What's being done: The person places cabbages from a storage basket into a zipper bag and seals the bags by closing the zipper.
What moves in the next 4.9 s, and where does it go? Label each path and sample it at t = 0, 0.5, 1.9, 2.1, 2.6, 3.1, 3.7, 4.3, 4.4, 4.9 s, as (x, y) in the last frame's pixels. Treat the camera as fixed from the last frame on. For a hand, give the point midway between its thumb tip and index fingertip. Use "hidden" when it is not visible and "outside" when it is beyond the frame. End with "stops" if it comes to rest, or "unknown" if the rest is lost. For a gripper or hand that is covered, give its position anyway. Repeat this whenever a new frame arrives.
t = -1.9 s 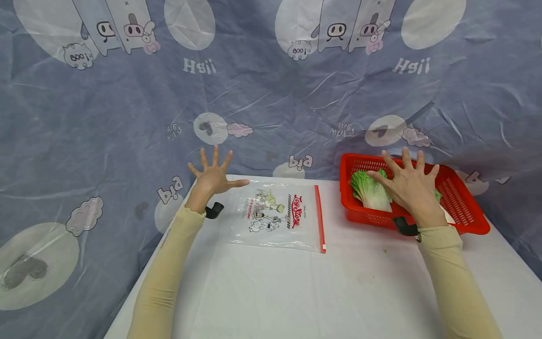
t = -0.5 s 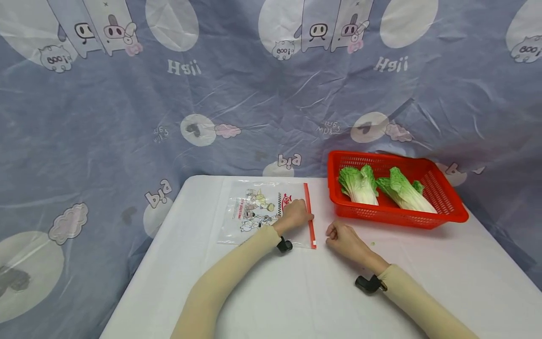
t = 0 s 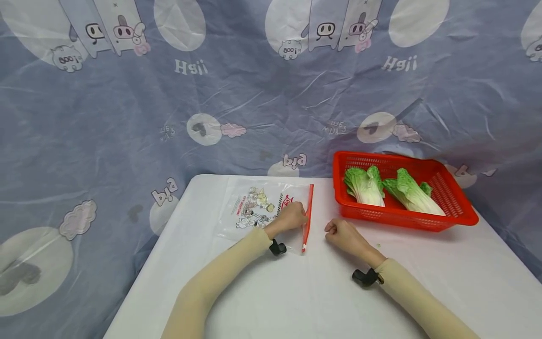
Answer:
clear zipper bag with red seal: (266, 213) (261, 209) (258, 206) (257, 206) (255, 206) (254, 207) (254, 207) (254, 208) (253, 208) (258, 206)
napa cabbage: (366, 186) (366, 186) (366, 186) (366, 186) (366, 186) (366, 186) (364, 185) (362, 184) (361, 182) (376, 164)
left hand: (309, 220) (302, 211) (274, 184) (280, 188) (286, 191) (288, 193) (290, 195) stops
right hand: (334, 233) (308, 212) (300, 215) (298, 214) (319, 192) (367, 174) (373, 191) (371, 194) (372, 193) (387, 165)

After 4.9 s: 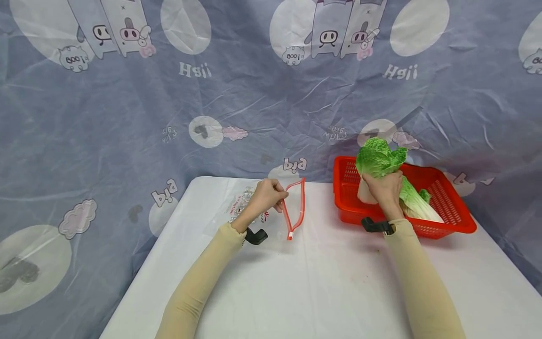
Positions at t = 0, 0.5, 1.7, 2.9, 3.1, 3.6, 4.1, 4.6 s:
clear zipper bag with red seal: (259, 209) (261, 210) (264, 209) (268, 221) (268, 221) (269, 219) (269, 220) (271, 216)
napa cabbage: (376, 169) (371, 163) (302, 197) (289, 220) (288, 219) (289, 216) stops
left hand: (293, 195) (292, 191) (294, 190) (303, 194) (302, 192) (295, 188) (296, 192) (297, 233)
right hand: (387, 171) (376, 165) (308, 196) (299, 220) (298, 222) (320, 207) (314, 204) (317, 203)

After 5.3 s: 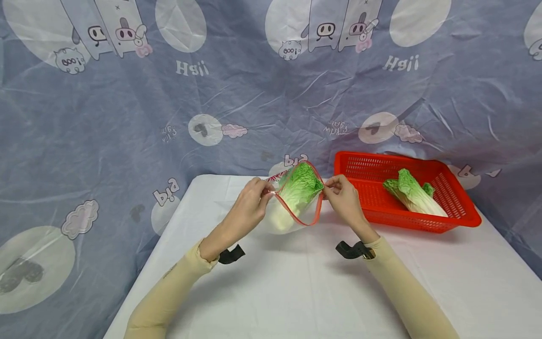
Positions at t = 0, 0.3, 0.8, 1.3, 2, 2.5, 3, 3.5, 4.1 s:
clear zipper bag with red seal: (290, 200) (290, 194) (287, 191) (294, 195) (293, 208) (293, 206) (289, 205) (268, 198) (265, 210)
napa cabbage: (294, 195) (293, 189) (291, 188) (300, 192) (298, 192) (297, 197) (289, 204) (266, 198) (260, 208)
left hand: (280, 195) (271, 180) (262, 169) (270, 171) (259, 165) (268, 172) (274, 179) (253, 171) (269, 216)
right hand: (331, 185) (333, 184) (337, 187) (344, 179) (351, 180) (344, 181) (333, 188) (306, 181) (297, 191)

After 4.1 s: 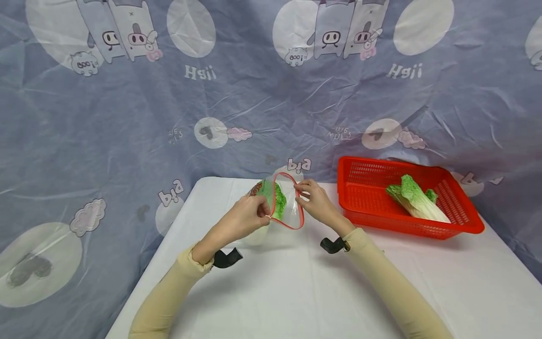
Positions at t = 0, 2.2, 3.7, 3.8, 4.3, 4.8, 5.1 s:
clear zipper bag with red seal: (269, 212) (271, 218) (265, 221) (265, 221) (266, 223) (269, 231) (271, 232)
napa cabbage: (264, 210) (276, 214) (264, 212) stops
napa cabbage: (418, 201) hidden (313, 207) (312, 208) (307, 217) (294, 231) (290, 233)
left hand: (274, 217) (293, 204) (294, 203) (294, 203) (295, 203) (300, 202) (307, 205)

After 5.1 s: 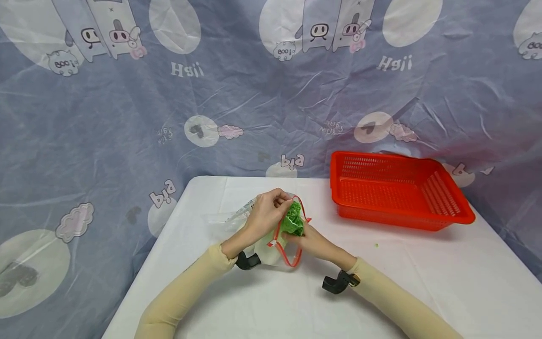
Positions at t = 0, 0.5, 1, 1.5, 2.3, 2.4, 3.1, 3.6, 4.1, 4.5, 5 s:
clear zipper bag with red seal: (263, 231) (261, 229) (258, 229) (256, 231) (253, 229) (253, 229) (252, 231) (264, 228) (286, 217) (293, 209) (293, 212)
napa cabbage: (258, 213) (258, 213) (257, 214) (255, 214) hidden hidden hidden hidden (280, 209) (288, 215) (292, 225)
napa cabbage: (280, 232) (270, 230) (267, 232) (264, 232) (261, 234) (261, 234) (261, 235) (273, 228) (292, 216) (299, 204) (299, 202)
left hand: (298, 202) (302, 210) (299, 210) (296, 212) (288, 203) (290, 205) (288, 207) (281, 205) (271, 216) (267, 197) (258, 184)
right hand: (289, 223) (292, 219) (293, 221) (289, 222) (287, 218) (286, 220) (291, 220) (300, 212) (318, 201) (331, 194) (342, 190)

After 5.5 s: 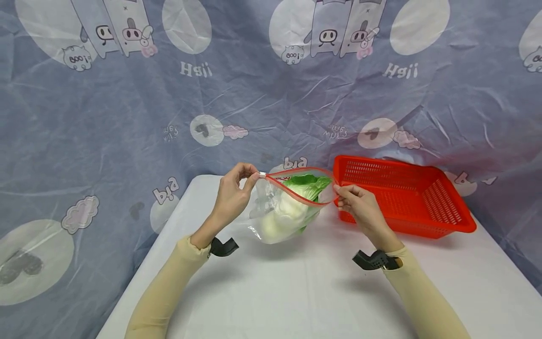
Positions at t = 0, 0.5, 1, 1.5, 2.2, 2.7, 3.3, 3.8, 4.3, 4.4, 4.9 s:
clear zipper bag with red seal: (288, 209) (283, 217) (284, 224) (283, 225) (291, 221) (290, 225) (294, 217) (291, 222) (289, 227) (291, 226) (296, 231)
napa cabbage: (281, 222) (272, 232) (272, 237) (271, 240) (280, 234) (277, 237) (277, 227) (275, 229) (279, 240) (279, 239) (284, 243)
napa cabbage: (298, 200) (293, 213) (298, 220) (298, 223) (304, 221) (301, 228) (301, 221) (300, 224) (303, 222) (304, 223) (306, 227)
left hand: (266, 174) (284, 183) (297, 190) (287, 187) (290, 188) (291, 195) (292, 195) (290, 197) (282, 196) (283, 198) (285, 202)
right hand: (341, 191) (327, 189) (297, 193) (301, 202) (305, 197) (301, 203) (306, 198) (300, 205) (307, 207) stops

